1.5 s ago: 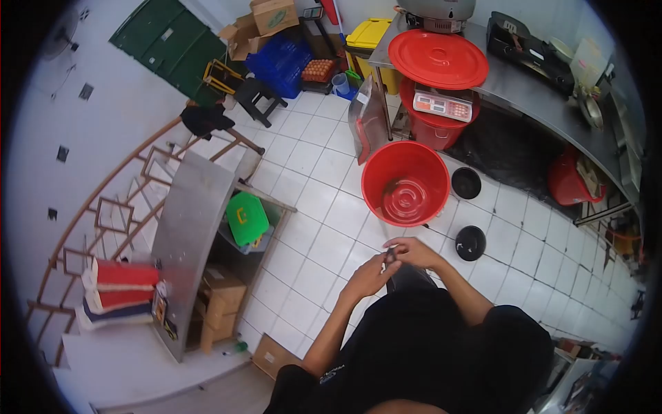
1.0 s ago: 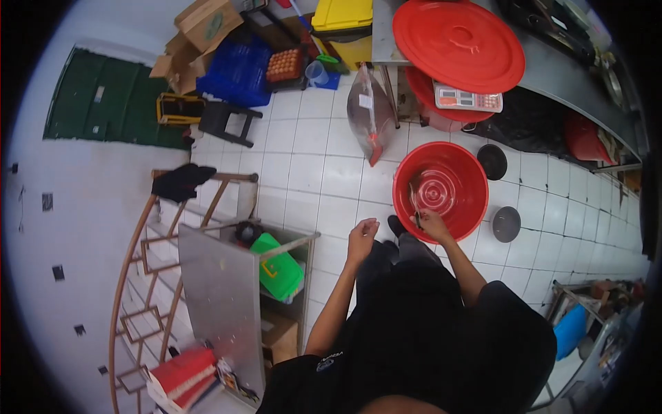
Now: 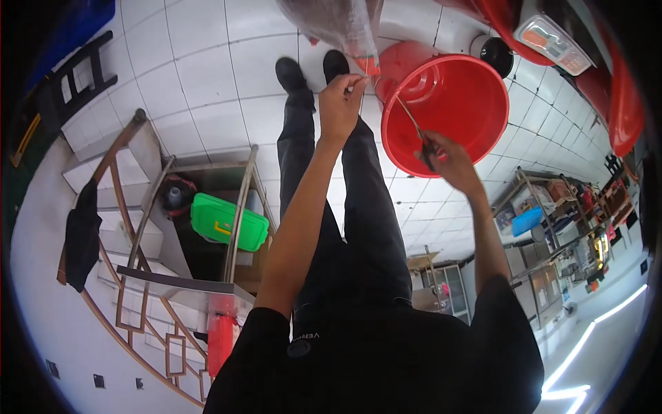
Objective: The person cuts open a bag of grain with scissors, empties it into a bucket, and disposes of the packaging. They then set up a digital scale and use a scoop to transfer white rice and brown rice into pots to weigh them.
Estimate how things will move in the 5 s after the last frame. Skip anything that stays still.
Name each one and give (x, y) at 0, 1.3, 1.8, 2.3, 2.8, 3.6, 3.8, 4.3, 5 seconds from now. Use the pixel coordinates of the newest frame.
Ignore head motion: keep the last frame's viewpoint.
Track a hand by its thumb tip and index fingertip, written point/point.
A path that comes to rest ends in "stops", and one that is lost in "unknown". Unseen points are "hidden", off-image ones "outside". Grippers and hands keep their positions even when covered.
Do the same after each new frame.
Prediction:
black-handled scissors: (419, 134) (387, 104) hidden hidden hidden hidden hidden hidden hidden
woven plastic sack of brown grain: (336, 23) (336, 23) (336, 23) (336, 23) outside outside outside outside outside
short white string piece: (365, 80) (350, 122) outside hidden hidden hidden hidden hidden hidden
left hand: (367, 81)/(362, 79) (340, 123)/(344, 133) unknown
right hand: (419, 154)/(423, 135) (391, 128)/(391, 110) unknown

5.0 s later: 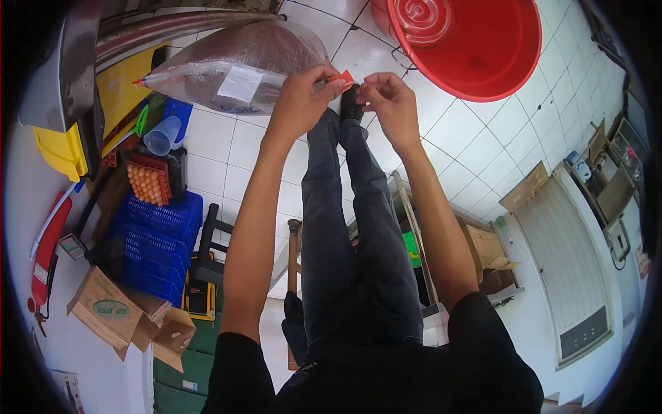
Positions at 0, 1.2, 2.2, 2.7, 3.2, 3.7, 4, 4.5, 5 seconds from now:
black-handled scissors: hidden hidden hidden hidden hidden hidden hidden (43, 97) (177, 132)
woven plastic sack of brown grain: (243, 66) (245, 68) (243, 69) (242, 69) (242, 66) (228, 85) (213, 91) (202, 80) (169, 93)
left hand: (343, 84)/(343, 80) (342, 83)/(344, 80) (338, 87)/(338, 83) (337, 89)/(336, 83) (267, 87)/(259, 76) (133, 87)/(133, 82) (139, 99)/(140, 95) (146, 113)/(152, 110) (139, 117)/(149, 120)
right hand: (364, 85)/(360, 84) (366, 88)/(359, 91) (365, 90)/(358, 93) (354, 87)/(349, 91) (401, 86)/(396, 85) unknown

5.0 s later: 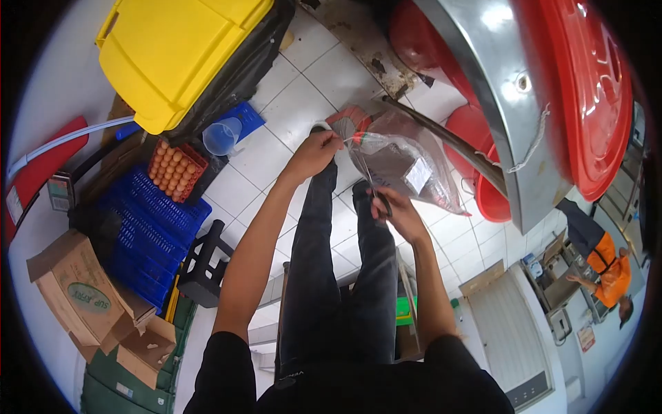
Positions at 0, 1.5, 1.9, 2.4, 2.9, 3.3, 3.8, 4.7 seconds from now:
black-handled scissors: (372, 186) (357, 146) (497, 269) (529, 123) stops
woven plastic sack of brown grain: (405, 164) (417, 148) (417, 147) (410, 155) (418, 154) (416, 155) (417, 159) (394, 154)
long white stitching thread: hidden hidden hidden hidden hidden hidden (364, 124) (388, 127)
left hand: (338, 144)/(338, 151) (328, 131)/(326, 139) (347, 103)/(345, 98) (368, 124)/(356, 126) (362, 132)/(363, 128) (359, 129)/(360, 124) (362, 135)/(362, 127) (355, 136)/(353, 133)
right hand: (376, 202)/(370, 194) (356, 160)/(355, 151) (473, 298)/(490, 238) (551, 179)/(562, 141) (380, 142)/(380, 132) (374, 131)/(374, 124) (367, 129)/(369, 123) (411, 113)/(407, 114)

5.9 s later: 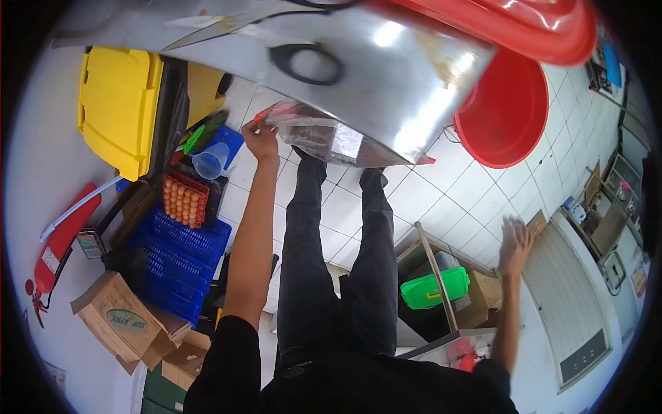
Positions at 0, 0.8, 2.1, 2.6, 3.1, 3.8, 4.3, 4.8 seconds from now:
woven plastic sack of brown grain: (331, 140) (343, 129) (343, 129) (343, 129) (343, 129) (343, 129) (345, 137) (361, 128)
yellow trash bin lid: (118, 109) (118, 109) (118, 109) (134, 126) (77, 188) (118, 110) stops
long white stitching thread: (511, 223) (460, 260) (267, 199) (279, 174) (158, 180) hidden hidden hidden
left hand: (262, 120)/(256, 121) (478, 269)/(473, 268) (294, 221)/(292, 213) (129, 161)/(149, 154) (68, 223)/(68, 214) (226, 155)/(224, 143) (304, 137)/(301, 132) (319, 137)/(321, 126)
right hand: (508, 230)/(507, 218) (556, 304)/(555, 299) (289, 194)/(269, 194) (279, 175)/(286, 174) (153, 175)/(164, 175) (357, 154)/(363, 142) (391, 155)/(394, 151) (433, 126)/(433, 125)

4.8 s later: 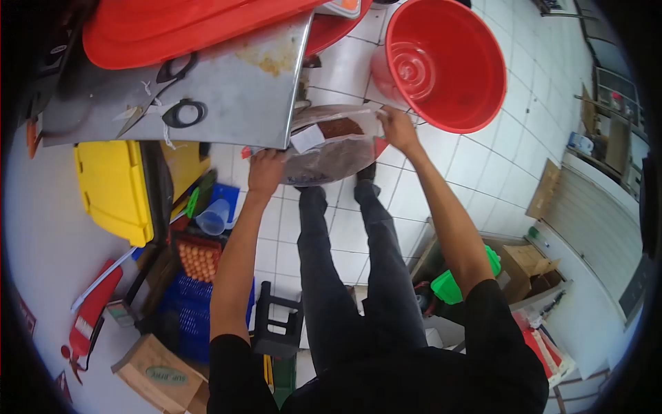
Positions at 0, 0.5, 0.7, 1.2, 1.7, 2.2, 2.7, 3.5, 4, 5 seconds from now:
woven plastic sack of brown grain: (323, 145) (319, 149) (326, 149) (309, 148) (310, 147) (315, 147) (314, 148) (305, 148) (315, 141) (320, 142)
yellow trash bin lid: (112, 189) (112, 189) (112, 189) (112, 189) (112, 189) (109, 189) (97, 194) (120, 192) stops
white paper label: (307, 138) (307, 138) (307, 138) (308, 164) (156, 182) (146, 169) hidden hidden hidden hidden
left hand: (283, 166)/(281, 155) (295, 152)/(286, 147) (328, 149)/(307, 139) (305, 166)/(301, 164) (156, 189)/(156, 192) (136, 179)/(136, 172) (116, 177)/(105, 161) (238, 185)/(214, 150) (292, 148)/(288, 141) (329, 147)/(321, 118)
right hand: (377, 115)/(378, 114) (377, 135)/(377, 139) (380, 134)/(380, 140) (370, 148)/(372, 143) (364, 153)/(365, 160) (358, 153)/(361, 154) (357, 156)/(362, 151) (353, 168)/(368, 152) (335, 163)/(340, 147) (326, 164)/(328, 151)

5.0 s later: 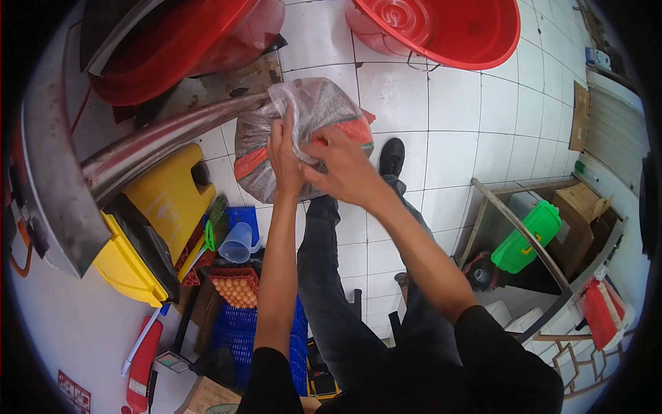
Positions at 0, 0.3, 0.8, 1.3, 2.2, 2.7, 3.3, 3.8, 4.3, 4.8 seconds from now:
woven plastic sack of brown grain: (305, 135) (301, 143) (300, 139) (305, 138) (318, 165) (296, 193) (289, 203) (297, 202) (299, 193) (300, 187)
left hand: (311, 140)/(282, 107) (317, 147)/(291, 128) (304, 170)/(297, 160) (322, 149)/(307, 128) (295, 203)/(289, 211) (233, 226)/(236, 221) (217, 222)/(222, 217) (280, 237)/(265, 231) (276, 215)/(264, 213) (231, 192)/(239, 188)
right hand: (308, 170)/(307, 149) (285, 113)/(282, 99) (313, 141)/(302, 137) (315, 154)/(307, 144) (377, 118)/(377, 117) (350, 136)/(350, 135) (366, 157)/(366, 165) (370, 142)/(372, 148) (369, 138)/(365, 147) (380, 161)/(379, 165)

